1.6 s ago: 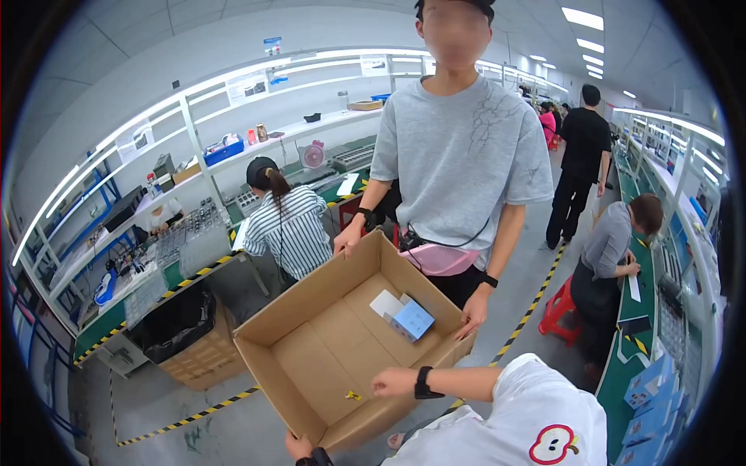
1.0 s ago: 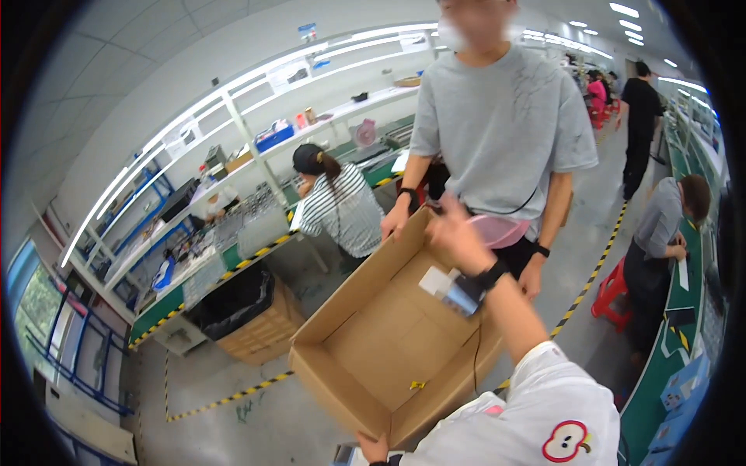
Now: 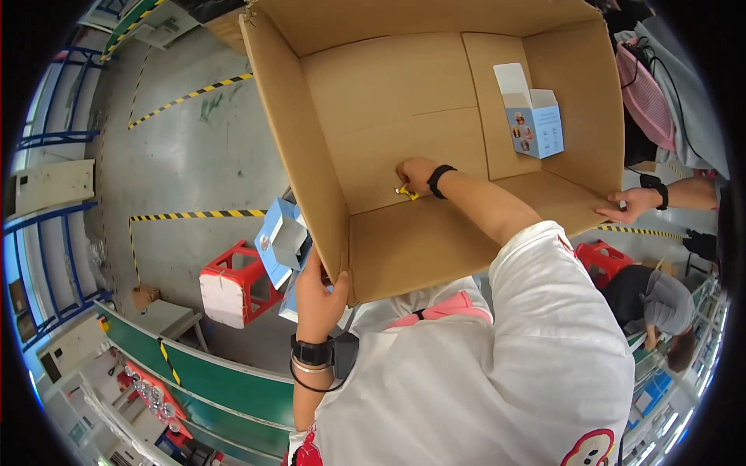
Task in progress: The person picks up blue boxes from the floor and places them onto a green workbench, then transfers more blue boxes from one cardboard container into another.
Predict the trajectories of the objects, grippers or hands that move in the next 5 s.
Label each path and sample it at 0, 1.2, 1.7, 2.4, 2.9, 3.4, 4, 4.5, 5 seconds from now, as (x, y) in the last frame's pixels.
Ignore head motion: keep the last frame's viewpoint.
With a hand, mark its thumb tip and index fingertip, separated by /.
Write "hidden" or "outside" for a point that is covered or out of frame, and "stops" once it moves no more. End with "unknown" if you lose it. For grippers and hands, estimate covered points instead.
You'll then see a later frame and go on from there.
large open cardboard box: (425, 146) (341, 117) (186, 203) stops
cardboard box heaped with blue boxes: (289, 250) (289, 250) (289, 250) (289, 250) (289, 250) (297, 260) (248, 228) (234, 186) (243, 179)
left hand: (342, 272)/(328, 242) (271, 215)/(259, 208) (321, 246)/(312, 241) (419, 327)/(416, 323) (402, 270)/(405, 275) (381, 267)/(385, 261) (354, 271)/(348, 272) (295, 238)/(298, 240) (290, 226)/(290, 227)
right hand: (409, 185)/(408, 182) outside (230, 198)/(233, 192) (365, 227)/(367, 222) (311, 157)/(312, 152) (291, 205)/(289, 206) (292, 125)/(290, 130) (283, 70)/(286, 76) (295, 65)/(297, 69)

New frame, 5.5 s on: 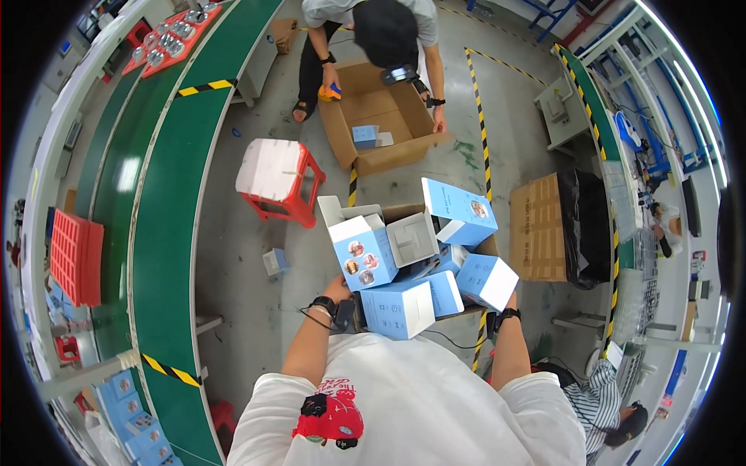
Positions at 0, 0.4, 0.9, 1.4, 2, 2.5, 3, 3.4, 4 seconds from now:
cardboard box heaped with blue boxes: (417, 262) (423, 272) (434, 301) (329, 344) (281, 329) (285, 323) stops
small blue box: (368, 237) (368, 237) (368, 237) (368, 237) (368, 237) (368, 237) (368, 237) (370, 231) (402, 285)
small blue box: (275, 262) (275, 262) (275, 262) (275, 262) (275, 262) (275, 262) (275, 262) (282, 256) (293, 233)
left hand: (362, 285)/(357, 274) (364, 297)/(358, 285) (371, 317)/(366, 301) (291, 378)/(290, 371) (259, 390)/(257, 387) (264, 401)/(261, 399) (223, 297)/(219, 288) (272, 251)/(269, 251) (273, 232)/(279, 218)
right hand: (502, 280)/(497, 277) (504, 291)/(497, 285) (501, 323)/(492, 318) (408, 326)/(404, 324) (327, 308)/(326, 301) (324, 317)/(321, 306) (367, 266)/(369, 261) (384, 261)/(380, 256) (428, 305)/(420, 301)

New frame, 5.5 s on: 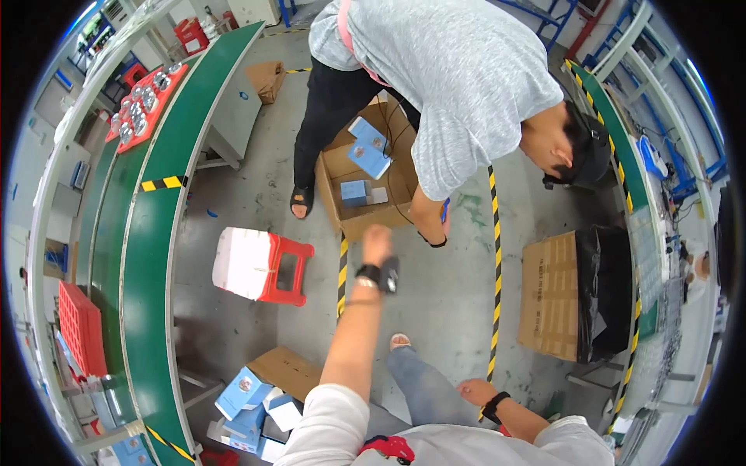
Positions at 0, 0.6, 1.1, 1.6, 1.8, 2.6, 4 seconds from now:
pair of open blue boxes: hidden outside outside outside outside (342, 458) (408, 180)
pair of open blue boxes: hidden outside outside outside outside outside (454, 307)
left hand: (389, 230)/(386, 228) outside unknown
right hand: (460, 395)/(460, 394) (354, 391)/(353, 386) outside outside outside outside (494, 289)/(479, 280)

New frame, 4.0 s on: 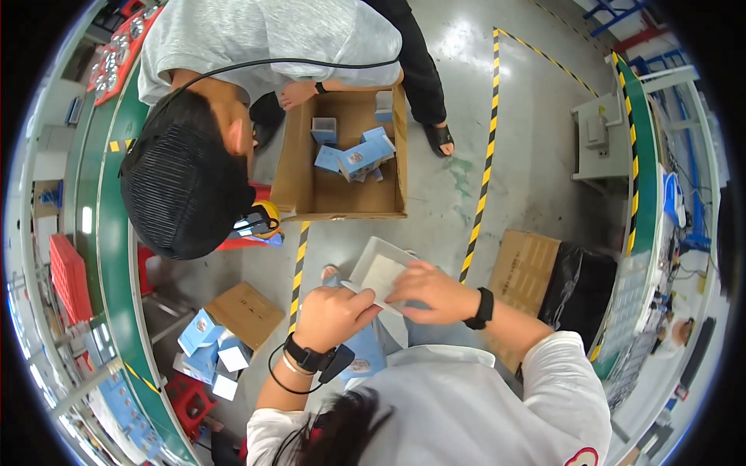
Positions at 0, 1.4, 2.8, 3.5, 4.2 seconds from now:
pair of open blue boxes: (371, 315) (356, 189) hidden hidden hidden
pair of open blue boxes: (113, 390) (113, 390) (113, 390) (118, 392) (122, 419)
left hand: (371, 310)/(368, 300) (450, 266)/(444, 261) outside (156, 461)/(150, 464) (144, 446)/(135, 444)
right hand: (408, 318)/(394, 304) (483, 280)/(482, 280) (176, 421)/(175, 419) (106, 393)/(99, 387) (121, 429)/(120, 426)

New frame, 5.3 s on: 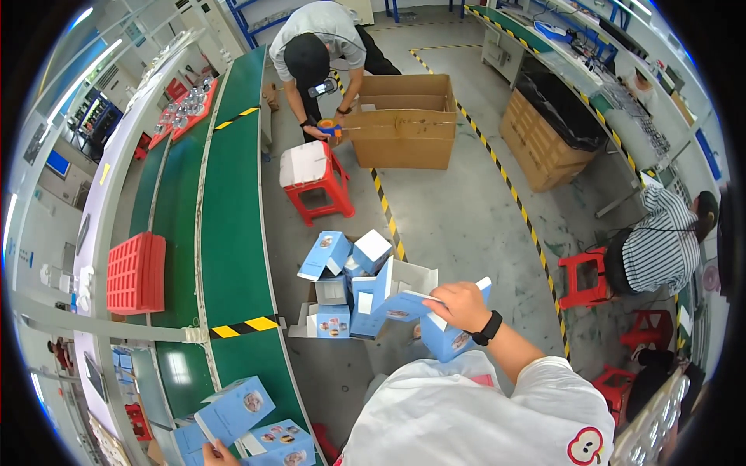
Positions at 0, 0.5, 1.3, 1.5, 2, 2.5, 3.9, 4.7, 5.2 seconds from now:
pair of open blue boxes: (429, 309) (432, 313) (425, 322) (428, 322) (440, 319) (479, 244) (410, 90) (387, 108) (387, 108)
pair of open blue boxes: (254, 429) (251, 421) (257, 422) (258, 422) (255, 422) (272, 372) (394, 90) (398, 90) (379, 100)
left hand: (218, 441)/(216, 445) (214, 420)/(212, 425) (224, 415)/(225, 424) (225, 413)/(227, 420) (223, 409)/(225, 416) (227, 365)/(227, 378) (383, 106)/(382, 112) (388, 96)/(387, 102) (369, 80)/(360, 86)
right hand: (425, 304)/(437, 302) (430, 304)/(442, 304) (423, 314)/(435, 313) (427, 315)/(440, 315) (440, 311)/(454, 314) (493, 221)/(504, 224) (406, 58)/(410, 56) (440, 114)/(438, 115) (467, 100)/(468, 103)

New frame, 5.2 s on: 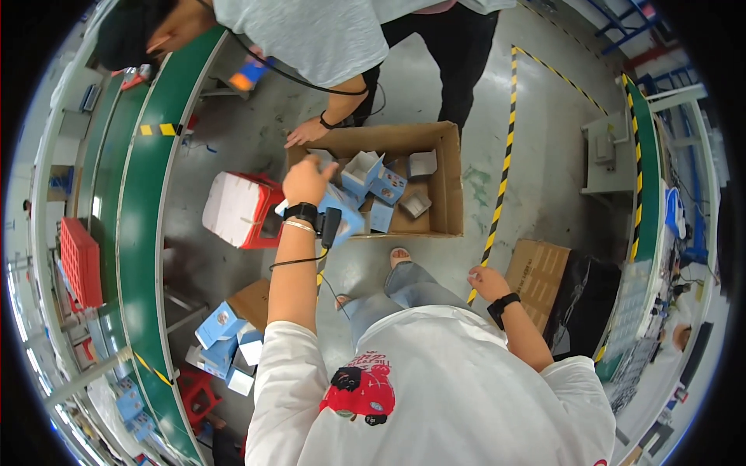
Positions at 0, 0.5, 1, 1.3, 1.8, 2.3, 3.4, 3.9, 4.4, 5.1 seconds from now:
pair of open blue boxes: hidden hidden (126, 403) (126, 403) (126, 403) (128, 404) (139, 408) (156, 422) (181, 428) (213, 449)
pair of open blue boxes: hidden hidden (139, 429) (139, 429) (139, 429) (137, 429) (155, 410) (136, 390) stops
left hand: (335, 165)/(317, 164) (335, 248)/(332, 247) (312, 403)/(310, 398) (301, 456)/(298, 454) outside (134, 441)/(128, 444) (132, 413)/(126, 409) (130, 403)/(122, 395) (123, 382)/(113, 373) (119, 399)/(117, 399)
right hand: (470, 279)/(472, 275) (470, 278)/(473, 276) (409, 276)/(414, 270) (296, 375)/(297, 366) (162, 435)/(160, 434) (121, 421)/(116, 418) (127, 426)/(126, 423) (140, 438)/(139, 435) (166, 446)/(166, 445) (195, 464)/(198, 465)

